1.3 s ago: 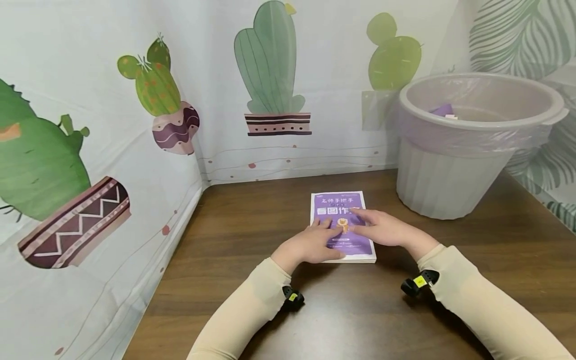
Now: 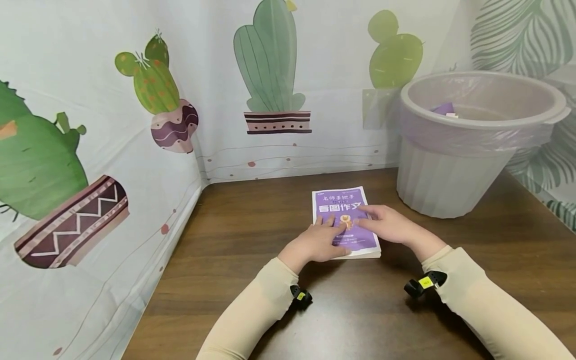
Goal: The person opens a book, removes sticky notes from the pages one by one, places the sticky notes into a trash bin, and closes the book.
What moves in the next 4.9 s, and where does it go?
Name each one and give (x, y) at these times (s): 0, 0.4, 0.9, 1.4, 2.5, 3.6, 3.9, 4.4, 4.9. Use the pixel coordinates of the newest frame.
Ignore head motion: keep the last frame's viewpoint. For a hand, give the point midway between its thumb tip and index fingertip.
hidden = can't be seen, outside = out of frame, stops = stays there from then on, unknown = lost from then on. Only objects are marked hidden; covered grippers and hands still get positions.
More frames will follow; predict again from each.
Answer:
purple paperback book: (346, 223) (346, 222) (344, 221) (340, 223) (324, 220) stops
right hand: (350, 213) (361, 196) (353, 198) (337, 199) (303, 224) (300, 244) unknown

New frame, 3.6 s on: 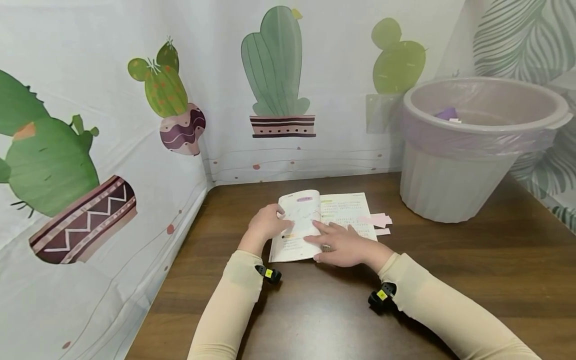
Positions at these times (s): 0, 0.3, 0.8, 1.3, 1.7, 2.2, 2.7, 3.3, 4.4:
left hand: (282, 217) (293, 224) (301, 220) (303, 217) (308, 209) (323, 191) (344, 206) (343, 217) (342, 216)

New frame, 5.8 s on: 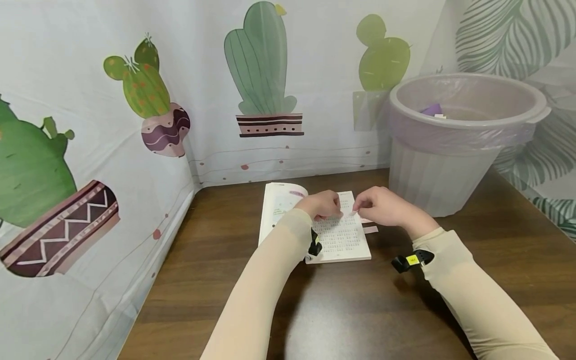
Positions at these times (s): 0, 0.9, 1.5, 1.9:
pink sticky note: (356, 212) (354, 191) (374, 156) (390, 97)
right hand: (351, 211) (349, 198) (370, 162) (389, 104)

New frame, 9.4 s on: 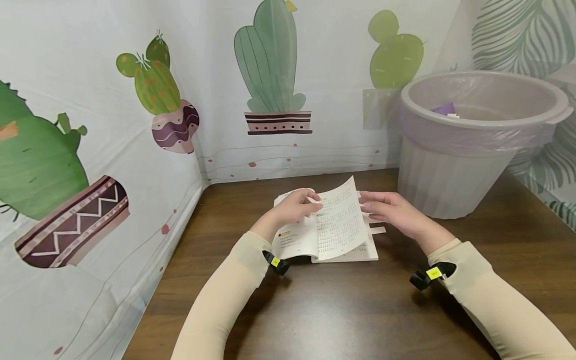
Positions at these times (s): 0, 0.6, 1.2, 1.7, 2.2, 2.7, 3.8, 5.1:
left hand: (315, 203) (300, 221) (289, 227) (283, 224) (277, 224) (267, 226) (275, 234) (288, 233)
right hand: (354, 200) (348, 196) (327, 194) (313, 203) (300, 226) (295, 250) (297, 269) (329, 232)

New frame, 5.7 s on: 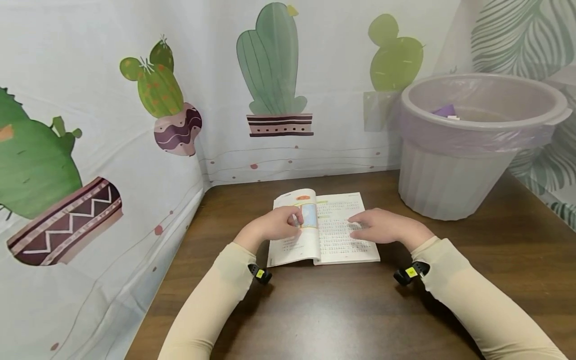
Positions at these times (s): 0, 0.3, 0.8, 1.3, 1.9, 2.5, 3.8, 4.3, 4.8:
left hand: (294, 227) (299, 221) (311, 200) (319, 189) (339, 204) (340, 210) stops
right hand: (343, 227) (348, 222) (354, 215) (362, 215) (365, 218) (362, 215) (358, 215) (355, 217) (352, 220)

